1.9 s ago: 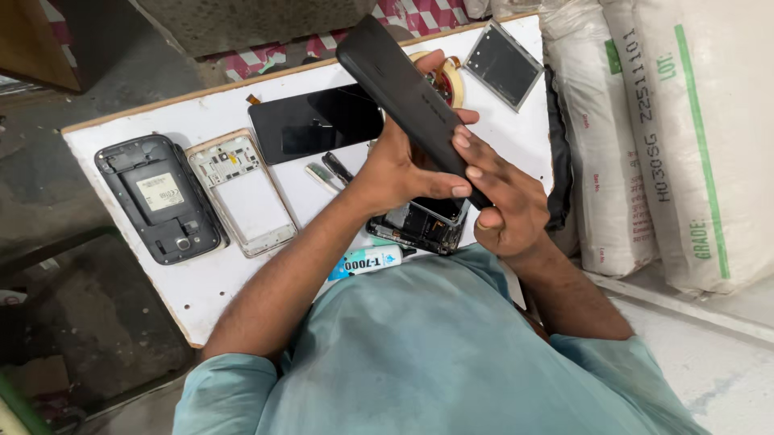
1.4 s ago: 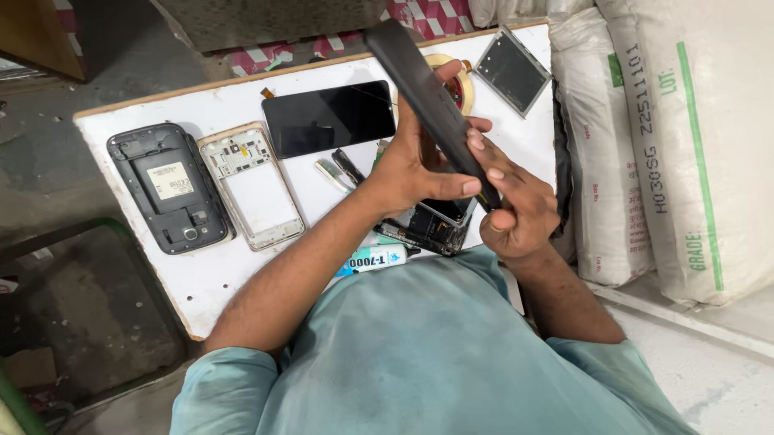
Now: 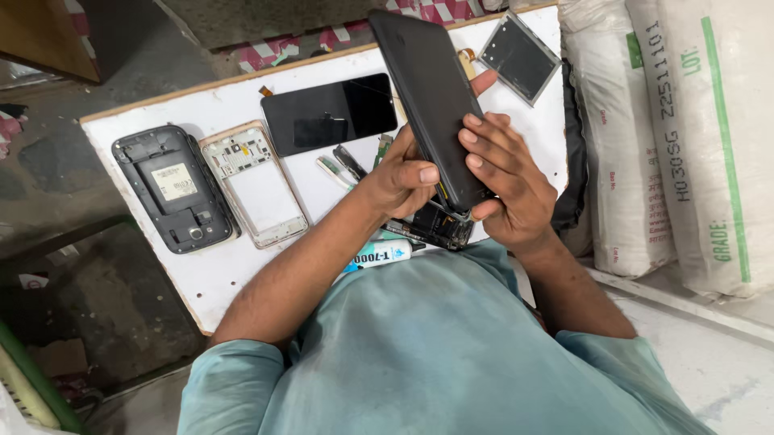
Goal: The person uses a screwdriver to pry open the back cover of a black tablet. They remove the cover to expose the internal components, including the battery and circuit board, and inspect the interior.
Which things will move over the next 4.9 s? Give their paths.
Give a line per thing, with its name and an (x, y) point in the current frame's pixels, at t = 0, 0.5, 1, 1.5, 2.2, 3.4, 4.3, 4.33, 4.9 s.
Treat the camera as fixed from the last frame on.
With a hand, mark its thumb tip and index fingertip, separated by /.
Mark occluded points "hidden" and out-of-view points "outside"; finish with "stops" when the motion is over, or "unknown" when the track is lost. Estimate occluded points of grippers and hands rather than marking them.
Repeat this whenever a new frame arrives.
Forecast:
black tablet body: (432, 111) (435, 119) (439, 127) (431, 120) (432, 120) (454, 148) (450, 143) (449, 144) (456, 144)
black tablet back cover: (435, 111) (437, 119) (442, 127) (432, 120) (433, 120) (455, 148) (450, 143) (451, 144) (456, 144)
left hand: (433, 174)/(474, 101) (440, 181)/(479, 90) (434, 195)/(482, 105) (417, 187)/(471, 82) (413, 183)/(469, 80) (420, 210)/(491, 119) (421, 206)/(488, 115) (422, 206)/(491, 116) (413, 199)/(494, 127)
right hand: (474, 215)/(469, 157) (489, 217)/(476, 162) (484, 230)/(479, 172) (470, 236)/(472, 171) (480, 214)/(473, 167) (484, 244)/(491, 202) (490, 236)/(498, 195) (490, 237)/(499, 196) (488, 250)/(501, 196)

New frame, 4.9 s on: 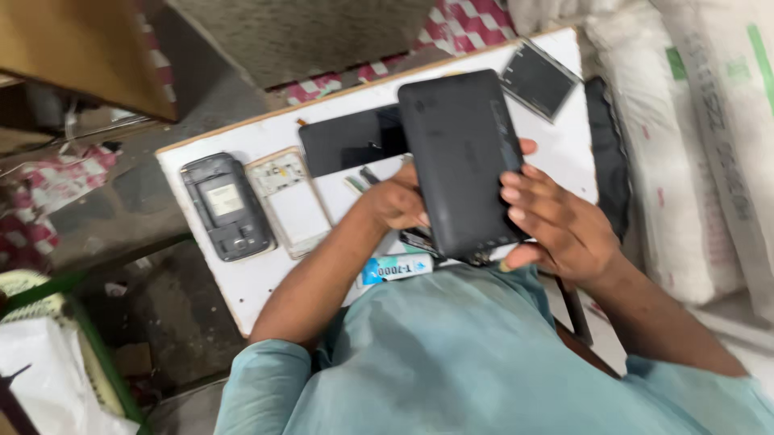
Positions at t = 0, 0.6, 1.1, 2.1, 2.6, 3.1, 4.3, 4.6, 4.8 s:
black tablet body: (464, 163) (459, 163) (457, 160) (484, 159) (462, 145) (459, 156) (460, 147) (480, 152) (487, 153)
black tablet back cover: (464, 163) (459, 163) (457, 160) (484, 159) (464, 145) (459, 156) (464, 147) (486, 150) (493, 150)
left hand: (424, 214)/(502, 146) (416, 213)/(501, 141) (419, 208)/(493, 147) (451, 212)/(503, 150) (431, 211)/(479, 144) (398, 203)/(456, 165) (441, 226)/(493, 161) (474, 236)/(508, 151) (479, 239)/(515, 149)
right hand: (500, 263)/(510, 210) (501, 249)/(506, 202) (499, 242)/(507, 196) (544, 233)/(544, 196) (520, 247)/(536, 180) (502, 258)/(511, 204) (481, 244)/(546, 130) (476, 234)/(543, 112) (478, 234)/(541, 107)

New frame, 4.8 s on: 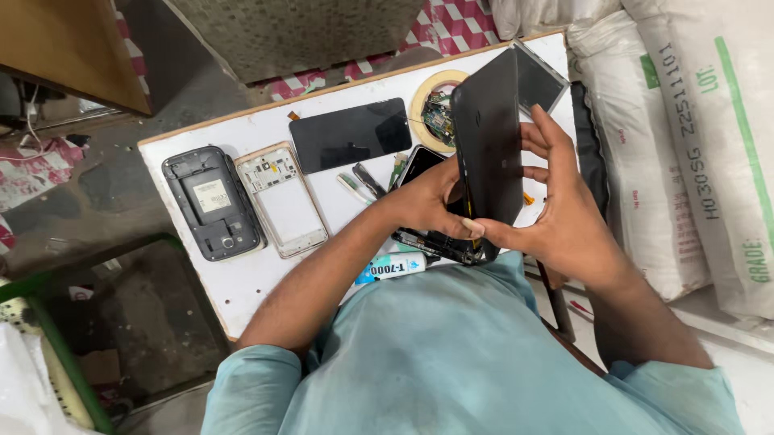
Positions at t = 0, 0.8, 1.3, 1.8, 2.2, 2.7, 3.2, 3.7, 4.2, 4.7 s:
black tablet body: (484, 151) (487, 154) (487, 152) (449, 127) (439, 131) (450, 149) (449, 156) (469, 154) (432, 109) (451, 116)
black tablet back cover: (490, 149) (485, 145) (476, 142) (452, 128) (477, 122) (603, 124) hidden outside (578, 91) (539, 92)
green circuit board: hidden hidden hidden hidden hidden (447, 243) (440, 215) (444, 213) (403, 171) (420, 179)
left hand: (475, 237)/(509, 148) (480, 246)/(512, 146) (480, 241)/(513, 153) (422, 183)/(478, 141) (398, 188)/(470, 146) (404, 209)/(486, 171) (389, 203)/(472, 170) (395, 185)/(509, 149) (342, 128)/(455, 99) (365, 144)/(470, 122)
right hand: (476, 231)/(539, 107) (484, 234)/(519, 115) (483, 231)/(515, 116) (485, 228)/(488, 158) (484, 233)/(484, 178) (503, 241)/(517, 194) (585, 227)/(584, 197) outside/(749, 91) (627, 114)/(605, 120) (577, 116)/(561, 112)

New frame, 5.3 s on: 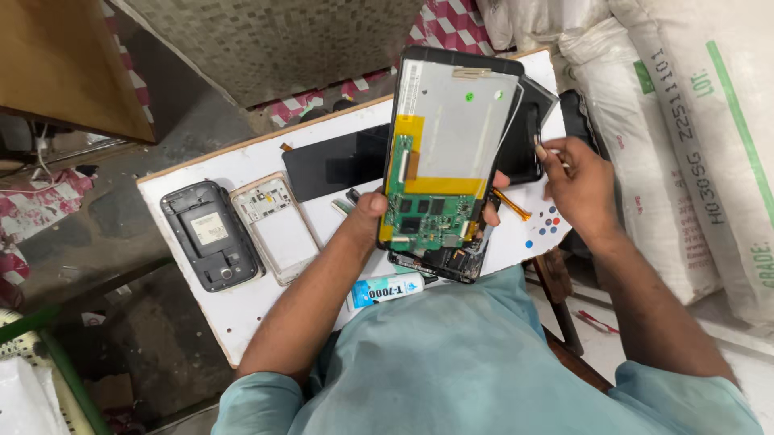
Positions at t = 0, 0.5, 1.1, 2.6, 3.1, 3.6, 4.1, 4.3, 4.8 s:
black tablet body: (450, 151) (447, 139) (442, 132) (434, 109) (406, 106) (404, 104) (406, 100) (404, 91) (413, 94)
black tablet back cover: (518, 145) (485, 167) stops
orange screwdriver: (509, 203) (509, 203) (504, 205) (566, 215) (433, 218) (381, 225) (314, 162) (338, 153) (439, 198)
green circuit board: (431, 219) (429, 208) (434, 199) (438, 157) (421, 155) (422, 151) (423, 147) (423, 134) (425, 136)
left hand: (384, 204)/(487, 158) (378, 184)/(481, 136) (402, 167)/(470, 130) (391, 115)/(429, 108) (371, 122)/(410, 100) (372, 119)/(409, 99) (375, 111)/(410, 98) (376, 102)/(409, 87) (382, 98)/(417, 84)
right hand: (542, 152)/(545, 150) (517, 198)/(530, 188) (514, 208)/(526, 181) (583, 220)/(571, 216) (525, 212)/(509, 209) (516, 212)/(498, 219) (504, 181)/(474, 194) (488, 166)/(475, 181) (498, 193)/(491, 192)

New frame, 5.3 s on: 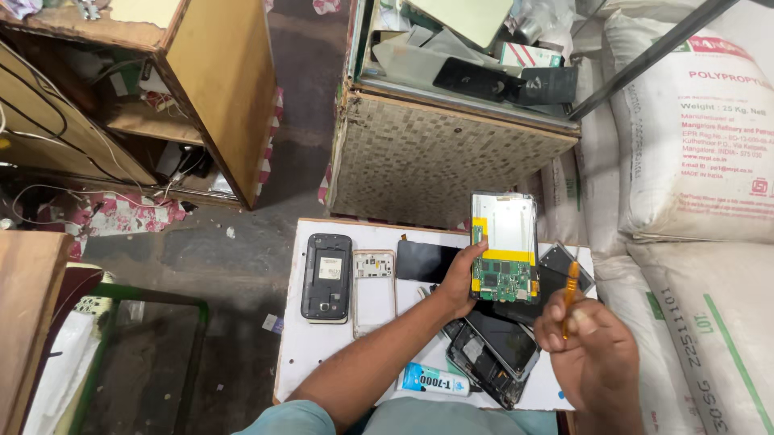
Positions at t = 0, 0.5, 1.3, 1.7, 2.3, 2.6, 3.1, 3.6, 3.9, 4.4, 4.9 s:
black tablet body: (503, 248) (498, 253) (533, 298) (531, 292) (518, 272) (521, 271) (519, 274) (521, 279) (518, 278) stops
orange screwdriver: (570, 292) (694, 337) (606, 313) (602, 311) (591, 329) (570, 319) (566, 313) (578, 306) (577, 306) (578, 309) (570, 311)
green circuit board: (504, 279) (495, 295) (506, 338) (504, 334) (506, 315) (505, 319) (505, 316) (510, 313) (513, 312) (507, 311) (503, 315)
left hand: (484, 239)/(507, 242) (462, 246)/(495, 252) (505, 291)/(515, 313) (500, 287)/(514, 305) (485, 266)/(513, 278) (486, 267)/(516, 280) (481, 264)/(516, 278) (483, 267)/(519, 277) (482, 267)/(517, 280) (483, 267)/(520, 280) (475, 264)/(509, 276)
right hand: (588, 316)/(575, 328) (687, 377)/(698, 366) (562, 290)/(589, 279) (568, 289)/(586, 277) (519, 334)/(545, 306) (498, 346)/(526, 301) (491, 345)/(519, 300) (495, 343)/(529, 297) (501, 344)/(528, 309) (497, 350)/(532, 305) (496, 348)/(524, 307)

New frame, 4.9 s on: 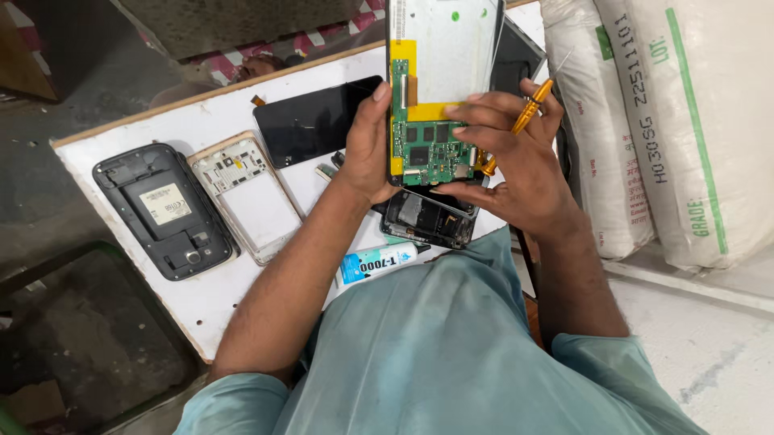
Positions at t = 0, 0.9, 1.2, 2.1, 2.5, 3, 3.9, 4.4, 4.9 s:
black tablet body: (443, 82) (449, 84) (448, 80) (438, 87) (430, 83) (431, 93) (455, 118) (449, 121) (449, 101)
orange screwdriver: (525, 117) (544, 89) (543, 82) (553, 88) (623, 115) (585, 116) (578, 98) (578, 98) (611, 100)
green circuit board: (437, 152) (459, 146) (467, 143) (473, 115) (454, 100) (433, 112) (432, 171) (421, 178) (436, 167)
left hand: (381, 85)/(433, 82) (399, 91)/(453, 89) (409, 92)/(457, 86) (423, 87)/(454, 73) (390, 71)/(463, 70) (373, 79)/(453, 78) (389, 108)/(467, 95) (368, 115)/(448, 115) (414, 139)/(461, 104)
right hand: (437, 196)/(462, 135) (460, 186)/(495, 119) (468, 181)/(504, 118) (514, 163)/(523, 104) (616, 78)/(618, 65) (584, 77)/(572, 75) (549, 82)/(548, 73) (548, 82)/(552, 69) (569, 111)/(577, 88)

